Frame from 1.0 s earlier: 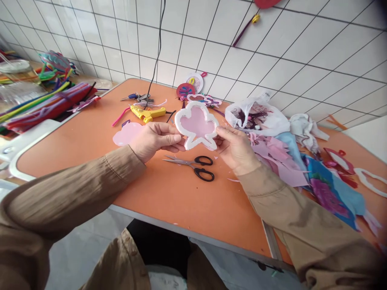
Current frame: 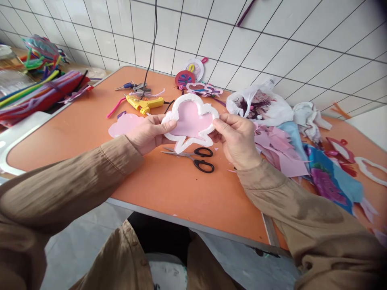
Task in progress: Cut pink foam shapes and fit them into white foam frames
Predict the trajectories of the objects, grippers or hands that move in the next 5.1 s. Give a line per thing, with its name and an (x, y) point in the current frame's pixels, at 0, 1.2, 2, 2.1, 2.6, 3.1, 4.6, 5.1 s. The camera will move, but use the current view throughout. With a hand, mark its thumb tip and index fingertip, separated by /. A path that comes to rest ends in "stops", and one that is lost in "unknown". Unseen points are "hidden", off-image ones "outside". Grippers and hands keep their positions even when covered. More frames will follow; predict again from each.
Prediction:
white cloud-shaped foam frame: (190, 122) (193, 118) (196, 115) (194, 116) (192, 121) (193, 119) stops
pink cloud-shaped foam cutout: (189, 120) (193, 116) (196, 113) (194, 115) stops
left hand: (185, 121)/(181, 124) (189, 139)/(184, 133) (189, 136)/(183, 136) (189, 137)/(185, 134) (191, 141)/(184, 140) (192, 145)/(185, 142) (188, 140)/(183, 136) (187, 140)/(182, 134)

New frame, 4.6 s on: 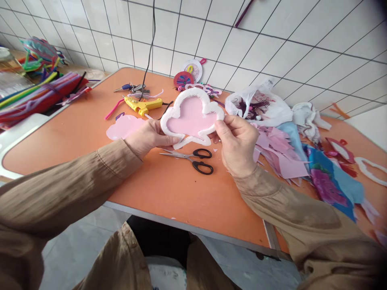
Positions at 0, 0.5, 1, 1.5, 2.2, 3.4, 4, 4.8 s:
white cloud-shaped foam frame: (192, 118) (192, 119) (191, 119) (187, 116) (185, 116) (188, 114) (186, 117) (188, 115)
pink cloud-shaped foam cutout: (192, 117) (191, 117) (191, 117) (187, 115) (184, 113) (188, 112) (186, 117) (188, 113)
left hand: (186, 142)/(182, 138) (186, 142)/(180, 136) (185, 141)/(180, 137) (184, 137)/(179, 136) (182, 134)/(179, 133) (187, 137)/(181, 132) (189, 137)/(182, 136) (190, 135)/(180, 134)
right hand: (212, 117)/(213, 129) (213, 118)/(213, 129) (213, 118)/(212, 128) (222, 115)/(209, 131) (198, 126)/(201, 140) (198, 130)/(201, 139) stops

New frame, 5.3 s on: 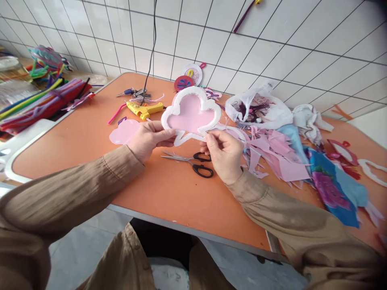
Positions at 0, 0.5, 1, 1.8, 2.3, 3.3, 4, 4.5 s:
white cloud-shaped foam frame: (191, 116) (191, 114) (191, 115) (190, 116) (188, 116) (183, 109) (176, 105) (184, 112)
pink cloud-shaped foam cutout: (190, 114) (191, 113) (190, 115) (189, 115) (187, 116) (181, 108) (173, 104) (181, 110)
black-handled scissors: (192, 161) (192, 161) (192, 161) (192, 161) (192, 161) (189, 161) (195, 156) (203, 145)
left hand: (183, 130)/(177, 132) (180, 128)/(175, 131) (179, 128)/(175, 133) (178, 127)/(174, 130) (177, 126)/(172, 130) (176, 119)/(170, 125) (171, 116)/(165, 122) (176, 123)/(172, 128)
right hand: (201, 134)/(203, 139) (206, 135)/(202, 139) (204, 135)/(202, 141) (203, 136)/(200, 142) (203, 133)/(200, 141) (203, 172)/(194, 163) (208, 164)/(187, 152) (212, 155)/(198, 149)

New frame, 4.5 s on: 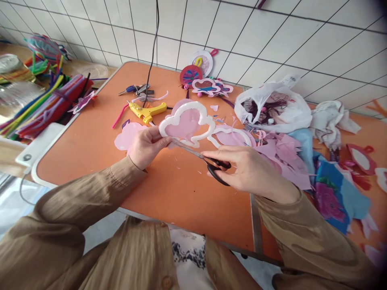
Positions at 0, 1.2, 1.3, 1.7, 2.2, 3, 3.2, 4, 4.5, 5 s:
pink cloud-shaped foam cutout: (183, 122) (189, 129) (189, 129) (188, 128) (187, 125) (184, 122) (182, 118) stops
black-handled scissors: (204, 159) (201, 162) (202, 162) (205, 161) (210, 160) (204, 157) (200, 154) (197, 153) stops
right hand: (212, 166)/(199, 159) (202, 172)/(195, 168) (203, 172)/(195, 167) (206, 171)/(201, 169) (207, 171)/(203, 166) (204, 167)/(198, 162) (202, 165)/(197, 160) (199, 164)/(192, 156) (203, 157)/(194, 148) (204, 156)/(194, 146)

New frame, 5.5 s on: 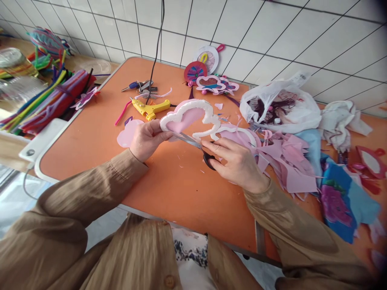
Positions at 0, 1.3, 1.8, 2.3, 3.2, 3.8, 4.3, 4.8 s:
white cloud-shaped foam frame: (190, 122) (193, 129) stops
pink cloud-shaped foam cutout: (184, 120) (191, 127) stops
right hand: (211, 153)/(197, 144) (213, 156)/(197, 148) (212, 158)/(197, 150) (213, 157)/(198, 150) (211, 160)/(198, 151) (212, 160)/(199, 152) (212, 160)/(198, 155) (210, 162)/(198, 157)

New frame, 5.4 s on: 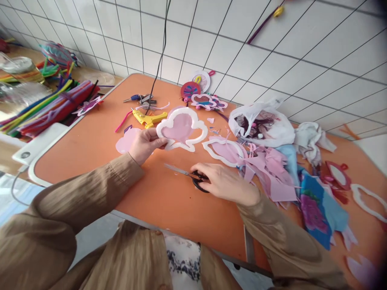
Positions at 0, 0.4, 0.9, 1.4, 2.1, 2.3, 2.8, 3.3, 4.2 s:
white cloud-shaped foam frame: (182, 130) (184, 132) (188, 138) (218, 133) (287, 162) (307, 170) (311, 183) stops
pink cloud-shaped foam cutout: (181, 129) (182, 130) (183, 137) (182, 144) (186, 149) (188, 149) (187, 150) (189, 151) (177, 133)
left hand: (173, 140)/(168, 138) (175, 145)/(171, 143) (179, 151)/(174, 145) (184, 155)/(177, 153) (183, 157)/(177, 153) (183, 158)/(177, 154) (186, 157)/(181, 160) (184, 150)/(182, 154) (174, 145)/(174, 142)
right hand: (201, 180)/(190, 174) (193, 180)/(188, 175) (204, 160)/(203, 153) (233, 141)/(233, 138) unknown

